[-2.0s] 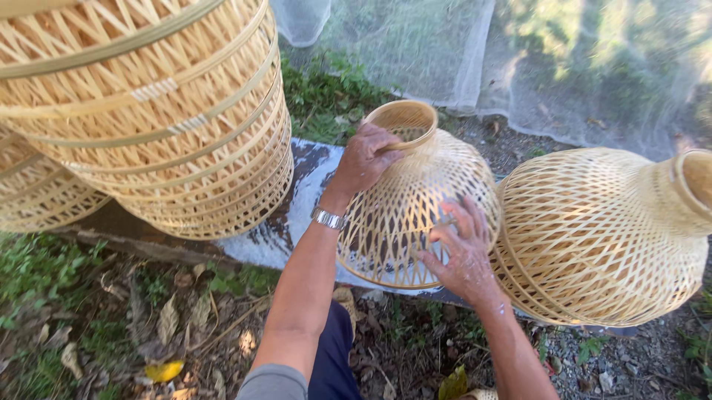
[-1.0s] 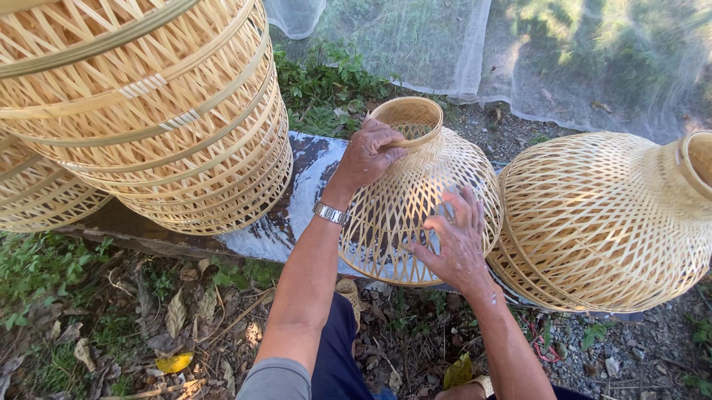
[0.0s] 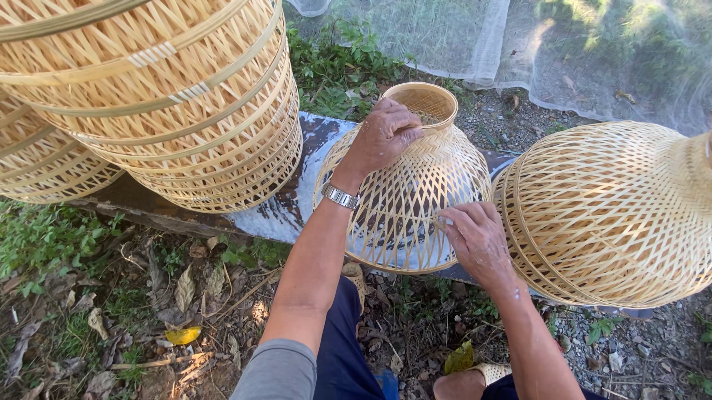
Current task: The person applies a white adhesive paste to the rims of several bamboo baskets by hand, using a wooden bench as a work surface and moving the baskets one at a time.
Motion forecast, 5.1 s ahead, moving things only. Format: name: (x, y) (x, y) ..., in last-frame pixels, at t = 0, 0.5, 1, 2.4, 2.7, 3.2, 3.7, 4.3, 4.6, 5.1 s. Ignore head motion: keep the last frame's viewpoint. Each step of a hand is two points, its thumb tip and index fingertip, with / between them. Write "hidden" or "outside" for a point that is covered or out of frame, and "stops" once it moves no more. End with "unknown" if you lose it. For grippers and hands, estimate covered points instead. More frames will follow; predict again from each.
bell-shaped woven bamboo basket: (403, 186) (402, 186) (400, 187) (397, 184) (379, 184) (397, 186) (397, 184) (396, 183) (413, 174) (409, 171)
left hand: (422, 135)/(419, 128) (422, 137)/(415, 133) (421, 136)/(414, 133) (411, 132)/(406, 128) (426, 146)/(422, 138) (418, 128)/(415, 123) (416, 125)/(412, 121) (408, 119)/(404, 116) (404, 116)/(402, 113) (411, 116)/(409, 103)
right hand: (445, 227)/(445, 214) (442, 230)/(430, 222) (438, 228)/(431, 223) (469, 230)/(499, 207) (447, 242)/(465, 220) (428, 236)/(440, 209) (429, 230)/(436, 210) (433, 229)/(451, 207) (472, 225)/(505, 201) (445, 234)/(475, 206)

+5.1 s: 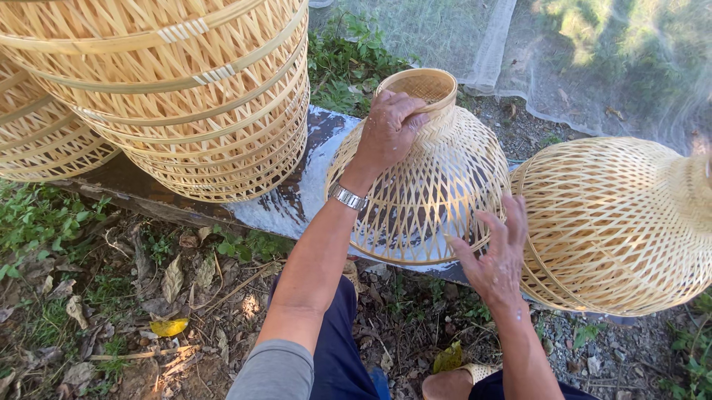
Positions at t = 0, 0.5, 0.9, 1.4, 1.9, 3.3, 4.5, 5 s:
bell-shaped woven bamboo basket: (419, 174) (421, 179) (421, 178) (421, 181) (401, 164) (389, 169) (435, 164) (426, 178)
right hand: (450, 239)/(482, 213) (422, 228)/(449, 206) (422, 226)/(449, 209) (433, 232)/(458, 214) (429, 227)/(436, 216) (423, 215)/(428, 205) (484, 246)/(504, 234) (438, 231)/(459, 205)

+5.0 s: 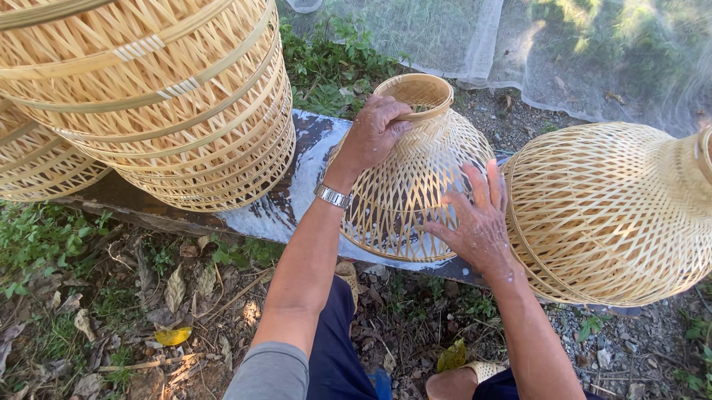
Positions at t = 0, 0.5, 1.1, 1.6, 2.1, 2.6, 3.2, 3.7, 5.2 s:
bell-shaped woven bamboo basket: (412, 176) (417, 176) (414, 167) (399, 176) (401, 168) (398, 168) (399, 171) (397, 172) (392, 170)
left hand: (408, 126)/(408, 115) (413, 133)/(412, 122) (404, 136)/(408, 123) (424, 158)/(436, 143) (419, 147)/(417, 146) (418, 151)/(416, 145) (415, 151)/(415, 146) (418, 155)/(417, 152) (416, 157)/(416, 143)
right hand: (426, 228)/(446, 201) (426, 226)/(447, 208) (474, 228)/(507, 213) (431, 253)/(447, 236) (415, 240)/(424, 221) (395, 229)/(407, 212) (398, 244)/(407, 225) (417, 256)/(426, 239) (416, 257)/(426, 243)

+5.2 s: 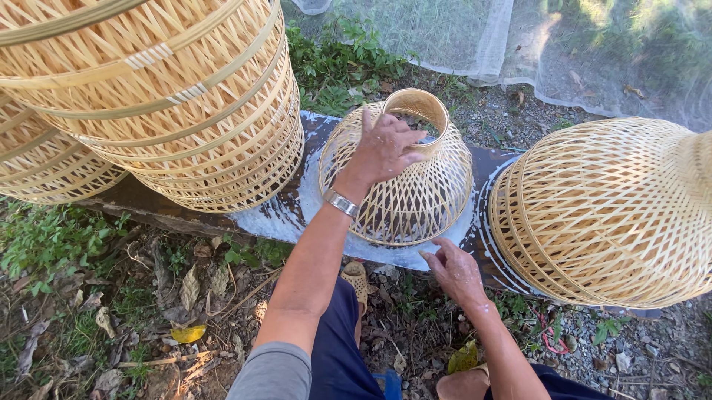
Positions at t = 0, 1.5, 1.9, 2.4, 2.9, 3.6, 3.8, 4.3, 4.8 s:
bell-shaped woven bamboo basket: (396, 169) (394, 173) (416, 130) outside outside outside outside outside outside
left hand: (419, 155)/(420, 142) (350, 93)/(342, 81) (330, 89)/(320, 78) (383, 124)/(376, 112) (378, 145)/(374, 135) (383, 144)/(378, 134) (399, 142)/(394, 126) (413, 145)/(406, 127) (377, 140)/(373, 129)
right hand: (422, 256)/(432, 242) (401, 155)/(407, 147) (464, 122)/(454, 127) outside outside outside outside outside outside

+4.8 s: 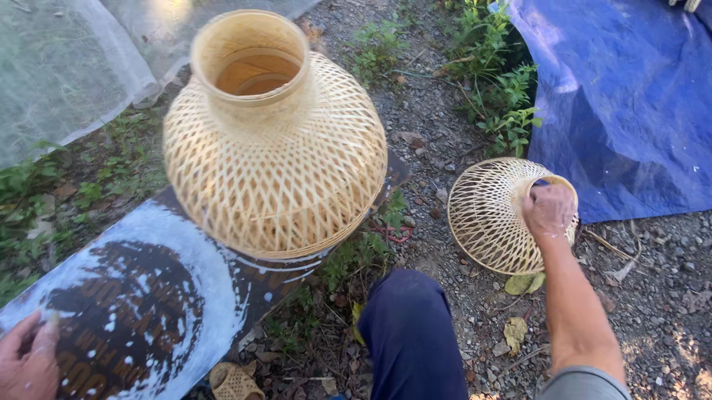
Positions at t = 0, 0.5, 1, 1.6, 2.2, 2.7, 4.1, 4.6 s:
bell-shaped woven bamboo basket: (511, 214) (445, 278) stops
bell-shaped woven bamboo basket: (274, 139) (288, 163) (308, 146) (173, 157) (105, 310) (113, 324) (123, 314) (123, 315)
left hand: (59, 318)/(43, 312) (62, 341)/(46, 328) (57, 346)/(37, 333) outside outside (33, 361)/outside (48, 350)/(36, 349) (47, 352)/(34, 351)
right hand: (522, 194)/(531, 191) (257, 131)/(264, 85) (272, 127)/(291, 97) (38, 221)/(42, 173) outside (140, 375)/(137, 356) outside/(152, 379) outside/(150, 384)

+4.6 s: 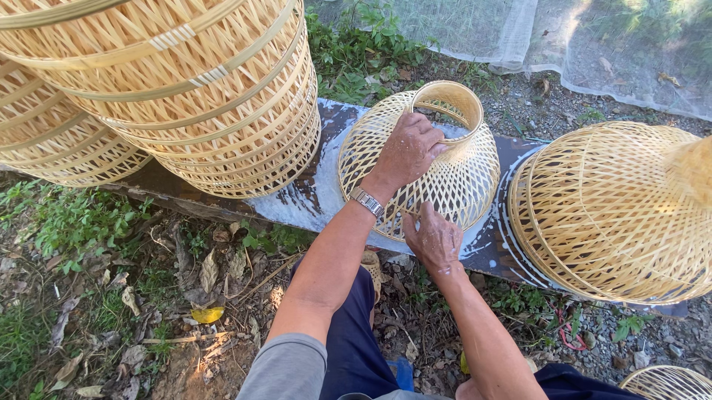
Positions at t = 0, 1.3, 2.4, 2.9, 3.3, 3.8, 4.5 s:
right hand: (406, 214)/(422, 218) (407, 215)/(421, 216) (442, 238)/(452, 227) (418, 225)/(430, 216) (417, 221)/(429, 218) (423, 247)/(429, 234) (414, 227)/(427, 212)

